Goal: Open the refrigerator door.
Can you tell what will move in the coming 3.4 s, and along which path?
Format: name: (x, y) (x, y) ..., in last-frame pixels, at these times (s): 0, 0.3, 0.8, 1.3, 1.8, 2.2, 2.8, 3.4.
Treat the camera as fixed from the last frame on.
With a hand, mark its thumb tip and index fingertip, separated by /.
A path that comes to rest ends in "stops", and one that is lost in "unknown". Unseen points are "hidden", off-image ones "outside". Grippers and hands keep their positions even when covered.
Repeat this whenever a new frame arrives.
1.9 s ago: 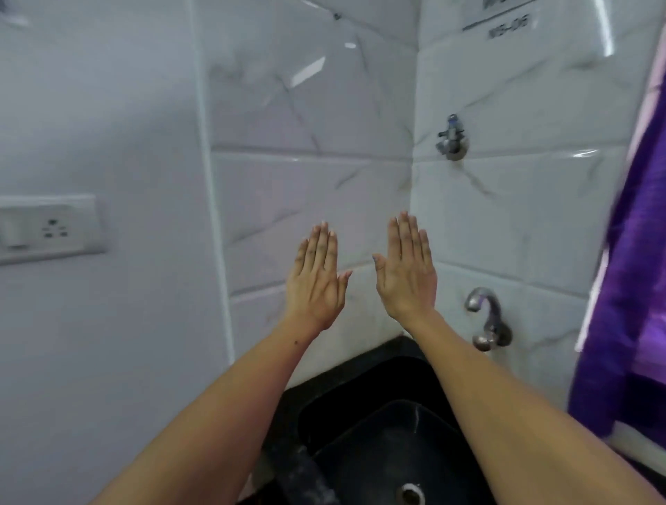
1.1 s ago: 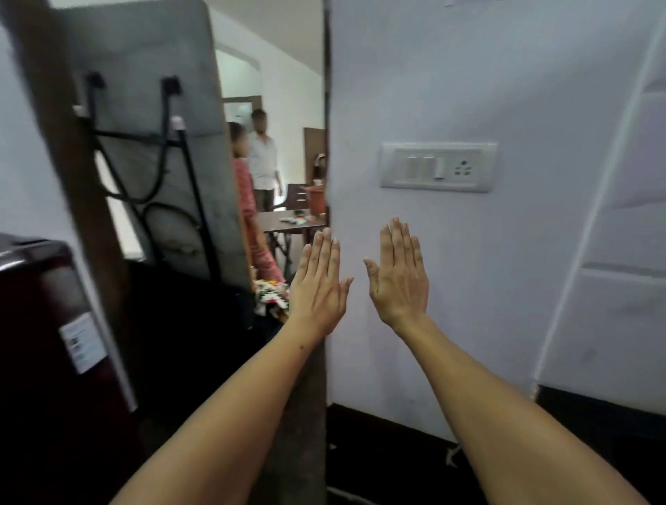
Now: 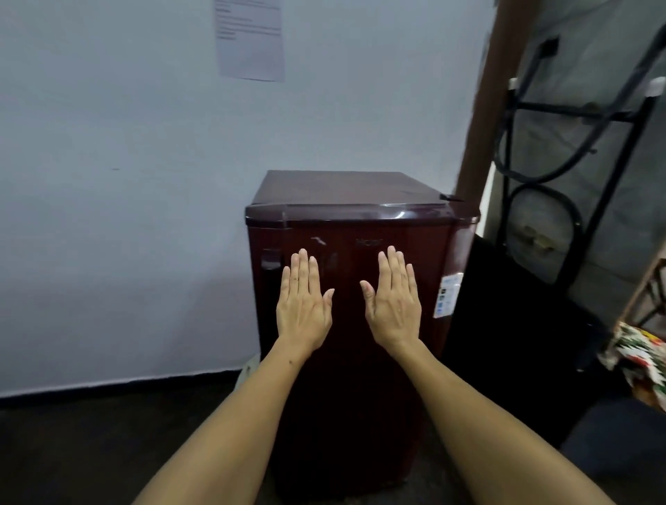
maroon refrigerator door: (354, 349) (354, 349) (353, 320) (353, 304) (349, 308) (354, 315) (374, 344) (414, 406)
left hand: (327, 287)/(306, 261) (281, 283)/(256, 256) (263, 256)/(243, 229) (280, 223)/(265, 198) (279, 224)/(265, 201) (278, 225)/(264, 201) (289, 255)/(268, 223) (366, 321)/(340, 281)
right hand: (365, 278)/(383, 258) (317, 275)/(336, 256) (275, 268)/(279, 288) (278, 258)/(272, 266) (277, 260)/(262, 285) (274, 261)/(267, 272) (292, 291)/(271, 306) (378, 347)/(349, 384)

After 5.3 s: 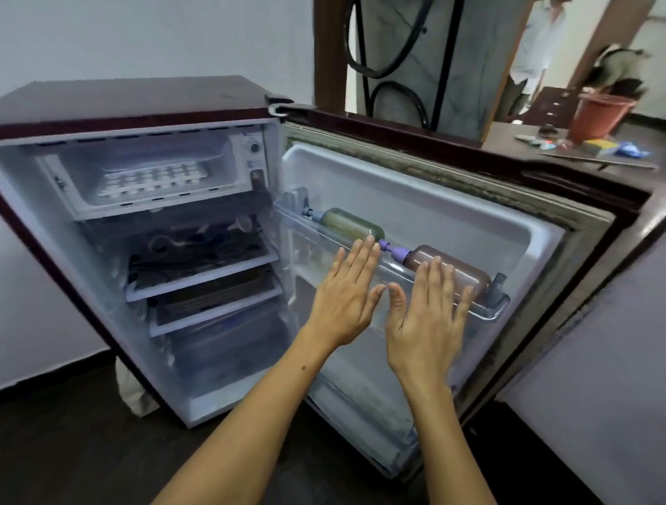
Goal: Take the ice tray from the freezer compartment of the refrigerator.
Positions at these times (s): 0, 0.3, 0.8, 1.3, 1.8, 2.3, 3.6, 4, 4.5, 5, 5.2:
white ice tray: (152, 179) (152, 179) (152, 179) (152, 179) (152, 179) (146, 171) (161, 196) (182, 266) (254, 306) (404, 385) (506, 441)
left hand: (384, 280)/(375, 244) (406, 268)/(401, 239) (416, 262)/(410, 237) (225, 208)/(228, 198) (109, 218)/(104, 214) (103, 180)/(94, 181) (101, 213)/(87, 200) (112, 292)/(95, 279) (176, 319)/(165, 310) (321, 382)/(324, 373) (410, 417)/(411, 401)
right hand: (396, 284)/(432, 261) (432, 264)/(458, 244) (442, 260)/(467, 240) (370, 214)/(365, 219) (212, 193)/(212, 201) (186, 167)/(190, 171) (217, 188)/(219, 183) (244, 257)/(247, 244) (317, 308)/(320, 290) (494, 426)/(492, 386) outside/(637, 479)

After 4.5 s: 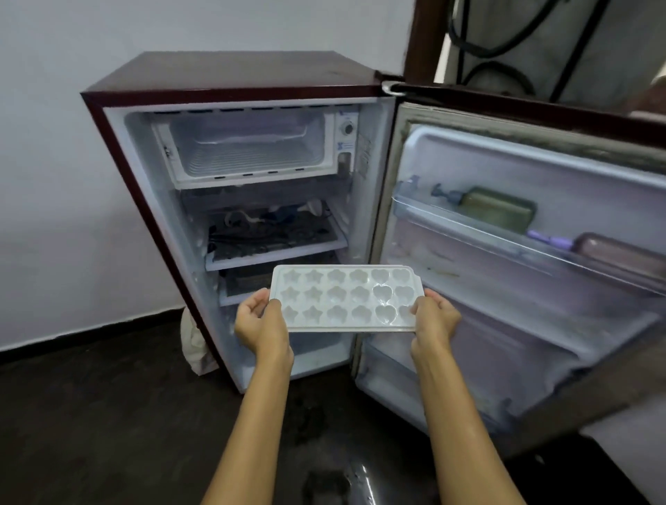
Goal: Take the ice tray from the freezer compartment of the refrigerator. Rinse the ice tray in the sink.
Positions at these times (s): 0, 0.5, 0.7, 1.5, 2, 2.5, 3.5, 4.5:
white ice tray: (347, 298) (532, 420) outside hidden hidden hidden hidden hidden
left hand: (275, 302)/(265, 291) (434, 397)/(441, 388) (544, 458)/(546, 440) outside unknown
right hand: (415, 310)/(417, 290) (657, 493)/(650, 442) outside unknown

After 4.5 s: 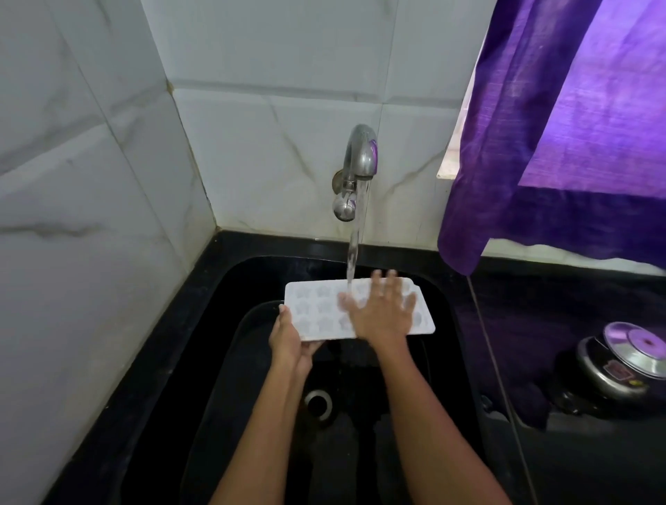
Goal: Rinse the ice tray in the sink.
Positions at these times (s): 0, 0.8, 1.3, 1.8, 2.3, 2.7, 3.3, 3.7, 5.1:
white ice tray: (357, 308) (356, 324) (353, 348) (338, 366) (354, 341) (338, 351) (339, 381) (338, 389) (349, 322)
left hand: (288, 304)/(305, 304) (287, 315)/(305, 319) (284, 331)/(303, 342) (285, 362)/(299, 357) (291, 331)/(310, 332) (272, 339)/(289, 335) (247, 349)/(274, 367) (271, 383)/(267, 392) (288, 314)/(289, 318)
right hand: (344, 292)/(381, 270) (299, 319)/(333, 293) (335, 338)/(355, 327) (323, 384)/(330, 374) (330, 326)/(356, 305) (294, 352)/(327, 323) (347, 371)/(373, 360) (371, 352)/(398, 343) (424, 330)/(422, 321)

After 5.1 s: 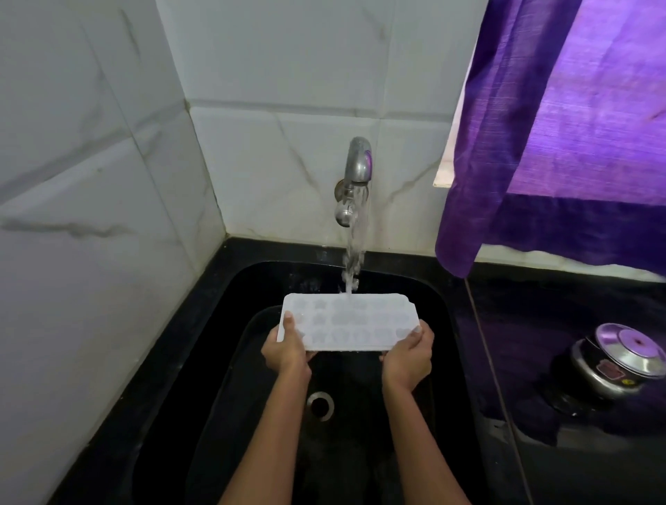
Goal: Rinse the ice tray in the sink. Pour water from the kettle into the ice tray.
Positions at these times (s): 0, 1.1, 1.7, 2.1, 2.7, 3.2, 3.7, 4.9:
white ice tray: (349, 322) (326, 314) (322, 318) (319, 354) (341, 433) (347, 436) (347, 435) (355, 420)
left hand: (291, 314)/(292, 318) (258, 309)/(259, 313) (256, 314)/(260, 318) (243, 356)/(252, 358) (233, 469)/(289, 431) (246, 482)/(295, 434) (249, 484)/(295, 437) (259, 474)/(298, 427)
right hand: (421, 329)/(419, 322) (349, 207)/(345, 215) (346, 224)/(348, 235) (387, 308)/(387, 337) (422, 378)/(420, 417) (431, 379)/(416, 402) (424, 401)/(392, 376) (419, 396)/(404, 362)

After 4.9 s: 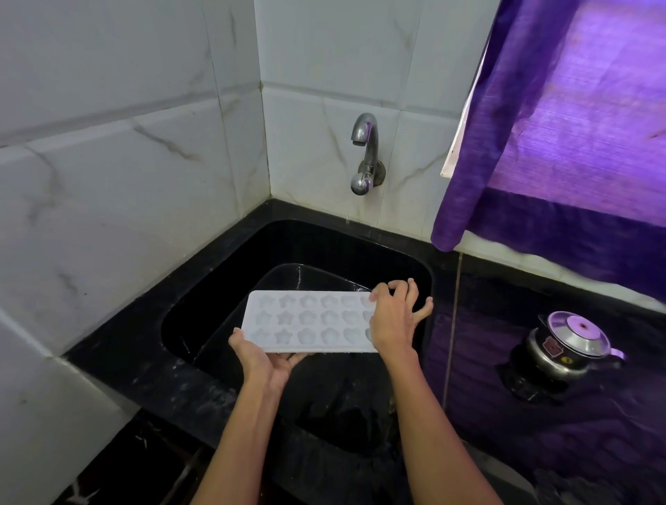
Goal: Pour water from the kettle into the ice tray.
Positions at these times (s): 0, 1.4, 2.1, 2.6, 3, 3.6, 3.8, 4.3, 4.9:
white ice tray: (318, 321) (325, 307) (325, 307) (327, 307) (331, 307) (334, 307) stops
left hand: (241, 327)/(277, 312) (252, 311)/(288, 297) (250, 310)/(286, 298) (252, 310)/(289, 298) (257, 309)/(293, 296) (260, 308)/(299, 296) stops
right hand: (376, 325)/(372, 297) (357, 300)/(335, 284) (349, 300)/(332, 286) (346, 303)/(324, 284) (338, 299)/(319, 287) (327, 303)/(306, 281) (325, 300)/(301, 282) (321, 298)/(307, 287) (308, 296)/(287, 281)

